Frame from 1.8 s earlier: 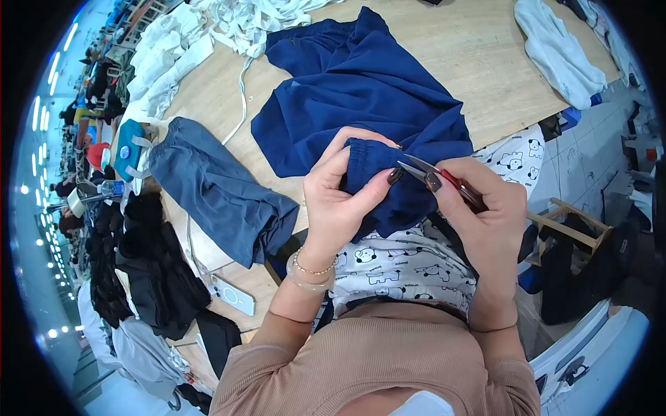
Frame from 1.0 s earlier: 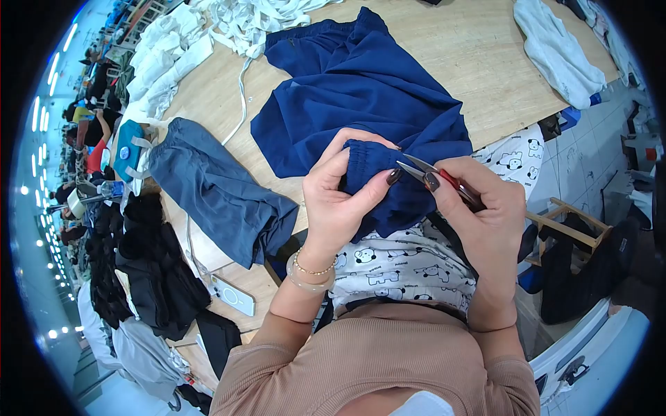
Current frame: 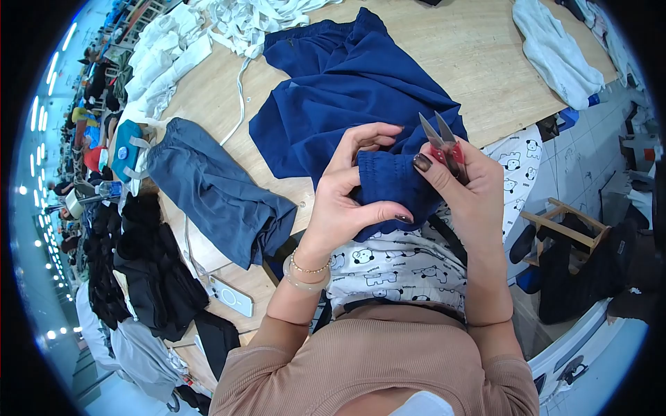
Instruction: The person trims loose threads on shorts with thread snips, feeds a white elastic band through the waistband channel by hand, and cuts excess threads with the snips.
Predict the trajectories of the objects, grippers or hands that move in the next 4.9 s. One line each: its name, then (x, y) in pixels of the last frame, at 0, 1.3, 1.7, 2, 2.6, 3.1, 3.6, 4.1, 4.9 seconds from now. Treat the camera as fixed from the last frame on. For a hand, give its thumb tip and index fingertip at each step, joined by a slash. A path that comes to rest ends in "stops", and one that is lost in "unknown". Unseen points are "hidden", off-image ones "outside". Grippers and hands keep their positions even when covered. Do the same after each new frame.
navy blue shorts: (389, 172) (384, 168) (384, 168) (384, 168) (382, 170) (382, 170) (386, 171) (385, 170) (383, 131)
red-handled thread snips: (445, 151) (440, 185) (444, 185) (441, 184) (439, 185) (436, 184) (460, 165) (450, 166) (436, 130)
left hand: (411, 215)/(406, 180) (387, 181)/(394, 168) (389, 181)/(394, 168) (389, 182)/(394, 169) (389, 182)/(394, 169) (393, 186)/(391, 168) (393, 186)/(391, 170) (390, 187)/(390, 173) (244, 168)/(367, 42)
right hand: (420, 160)/(420, 157) (435, 190)/(435, 180) (438, 191)/(438, 181) (435, 191)/(436, 181) (434, 193)/(434, 183) (428, 191)/(426, 183) (465, 175)/(457, 163) (419, 176)/(420, 152) (415, 128)/(428, 81)

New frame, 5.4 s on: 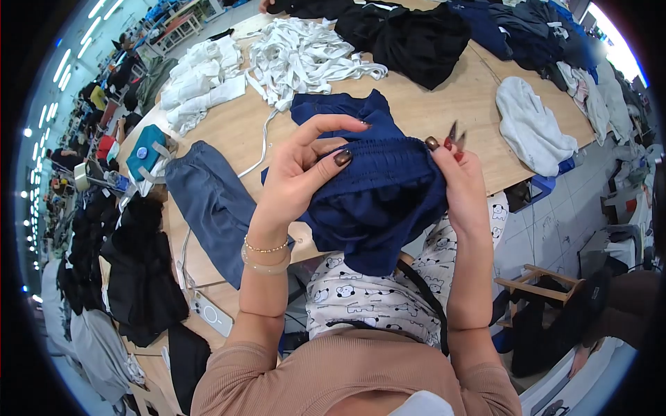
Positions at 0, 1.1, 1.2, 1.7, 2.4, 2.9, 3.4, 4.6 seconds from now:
navy blue shorts: (375, 198) (370, 203) (368, 202) (383, 200) (377, 197) (361, 202) (382, 200) (371, 204)
red-handled thread snips: (454, 145) (604, 188) (599, 189) (469, 129) (514, 162) (379, 179) (421, 176) (439, 174)
left hand: (347, 155)/(356, 126) (354, 151)/(371, 142) (351, 140)/(372, 133) (382, 173)/(393, 138) (319, 173)/(334, 170) (321, 157)/(333, 150) (371, 196)/(374, 192) (362, 171)/(367, 172)
right hand: (433, 148)/(424, 151) (597, 178)/(593, 169) (595, 186)/(596, 175) (443, 131)/(441, 133) (500, 153)/(496, 157) (385, 186)/(379, 176) (414, 179)/(407, 171) (409, 177)/(404, 173)

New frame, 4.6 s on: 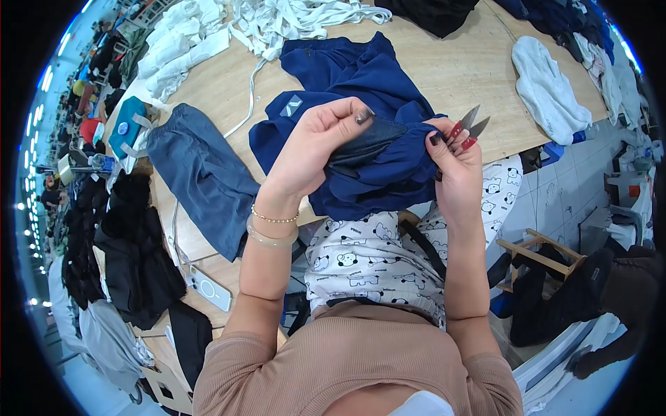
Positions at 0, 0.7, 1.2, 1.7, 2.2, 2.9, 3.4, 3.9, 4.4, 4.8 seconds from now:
navy blue shorts: (380, 166) (401, 153) (425, 152) (409, 151) (429, 135) (288, 74) (319, 176) (322, 170) (328, 165) (316, 174)
red-handled thread snips: (464, 133) (528, 110) (520, 100) (512, 111) (497, 66) (383, 167) (425, 98) (410, 102) (430, 100) (340, 62)
white fabric strip: hidden hidden hidden hidden hidden hidden hidden hidden outside (329, 97)
left hand: (369, 125)/(376, 125) (262, 96)/(279, 109) (402, 212)/(417, 199) (327, 123)/(355, 121) (396, 146)/(399, 145) (305, 51)/(321, 45) (289, 211)/(283, 214) (267, 37)/(274, 30) outside (340, 157)/(346, 145)
right hand: (427, 134)/(420, 128) (509, 102)/(506, 97) (501, 91)/(498, 92) (495, 104)/(494, 110) (467, 71)/(460, 73) (378, 161)/(387, 143) (417, 110)/(412, 99) (401, 99)/(404, 96) (421, 91)/(418, 100) (330, 57)/(313, 61)

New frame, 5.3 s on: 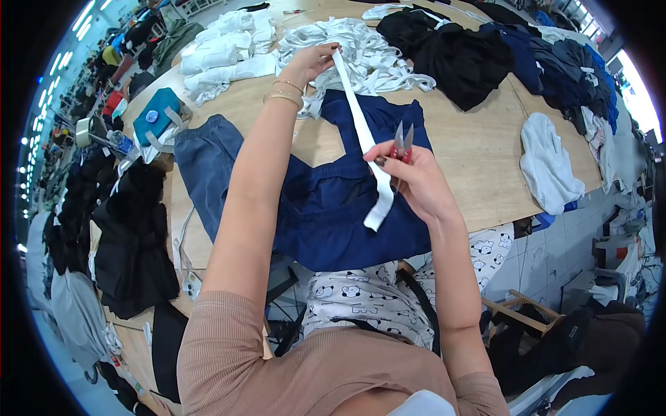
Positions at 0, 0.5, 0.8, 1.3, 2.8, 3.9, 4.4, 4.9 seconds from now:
navy blue shorts: (343, 218) (343, 218) (343, 218) (343, 218) (343, 218) (343, 218) (375, 213) (402, 193)
red-handled thread snips: (402, 151) (390, 106) (374, 104) (355, 123) (346, 128) (459, 146) hidden hidden
white fabric strip: (368, 148) (361, 154) (347, 155) (343, 166) (347, 171) (334, 119) (472, 175) (499, 149)
left hand: (334, 51)/(340, 46) (329, 70)/(337, 61) (323, 93)/(332, 85) (318, 118)/(329, 102) (337, 138)/(349, 98) (341, 93)/(340, 42) (403, 136)/(400, 126) (392, 107)/(399, 111)
right hand: (382, 163)/(368, 156) (391, 93)/(385, 115) (372, 97)/(367, 114) (358, 120)/(363, 137) (343, 127)/(355, 140) (451, 146)/(462, 130) (453, 149)/(444, 147) (475, 172)/(479, 152)

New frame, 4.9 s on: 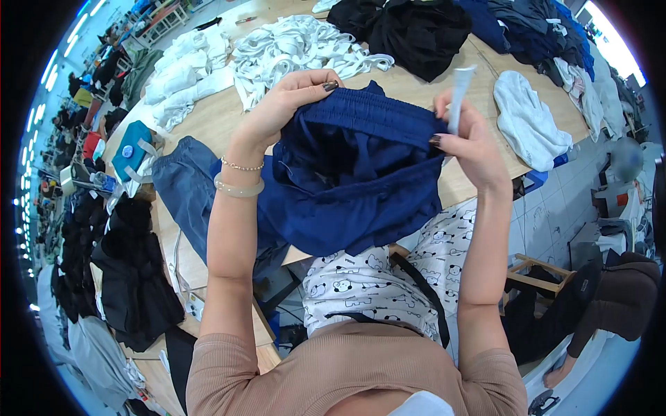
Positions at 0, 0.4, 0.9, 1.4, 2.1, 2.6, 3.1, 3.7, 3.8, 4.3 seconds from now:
navy blue shorts: (359, 177) (363, 177) (355, 70) (366, 121) (389, 143) (366, 145) (355, 154) (327, 191) (319, 199) (312, 216)
white fabric strip: (456, 109) (477, 85) outside (488, 66) (485, 84) (430, 151) hidden hidden hidden hidden
left hand: (332, 92)/(340, 94) (343, 92)/(350, 85) outside (321, 59)/(364, 15) (406, 74)/(410, 46) (314, 63)/(345, 33) (323, 84)/(352, 55) (365, 161)/(389, 77) (383, 168)/(394, 128) (399, 166)/(388, 145)
right hand: (434, 139)/(435, 118) (467, 128)/(448, 87) (463, 13)/outside (441, 36)/(444, 26) (453, 49)/(446, 44) (418, 126)/(412, 116) (417, 90)/(420, 84) (388, 92)/(379, 79) (393, 91)/(383, 77) (388, 93)/(384, 85)

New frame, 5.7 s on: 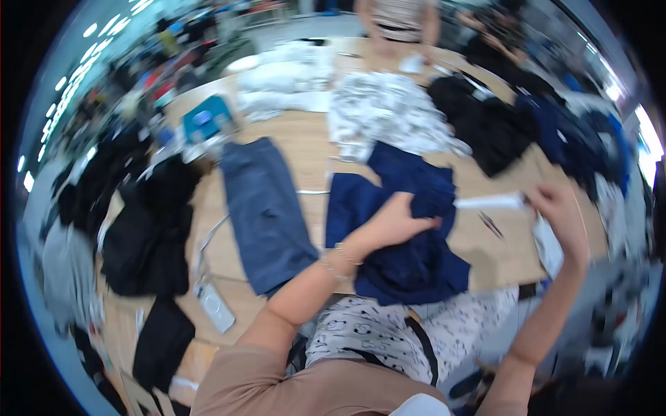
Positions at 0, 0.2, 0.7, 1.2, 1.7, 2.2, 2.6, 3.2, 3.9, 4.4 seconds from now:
navy blue shorts: (414, 248) (434, 258) (440, 254) (438, 276) (439, 265) (437, 254) (436, 260) (437, 263) (431, 274) (443, 284)
white fabric strip: (491, 202) (499, 170) (437, 215) (441, 258) (450, 231) (453, 230) (447, 247) (462, 237) (445, 257) (439, 294)
left hand: (440, 225)/(434, 207) (447, 235)/(448, 220) (450, 228)/(456, 212) (436, 259)/(454, 251) (441, 268)/(458, 240) (429, 229)/(432, 218) (435, 234)/(438, 227) (438, 265)/(443, 252) (415, 226)/(415, 240) (423, 266)/(426, 278)
right hand: (529, 195)/(535, 206) (507, 148)/(510, 151) (486, 239)/(467, 236) (454, 248)/(445, 251) (464, 230)/(454, 228) (467, 228)/(462, 221) (460, 246)/(458, 245) (462, 237)/(469, 242) (469, 257)/(466, 262) (484, 281)/(483, 288)

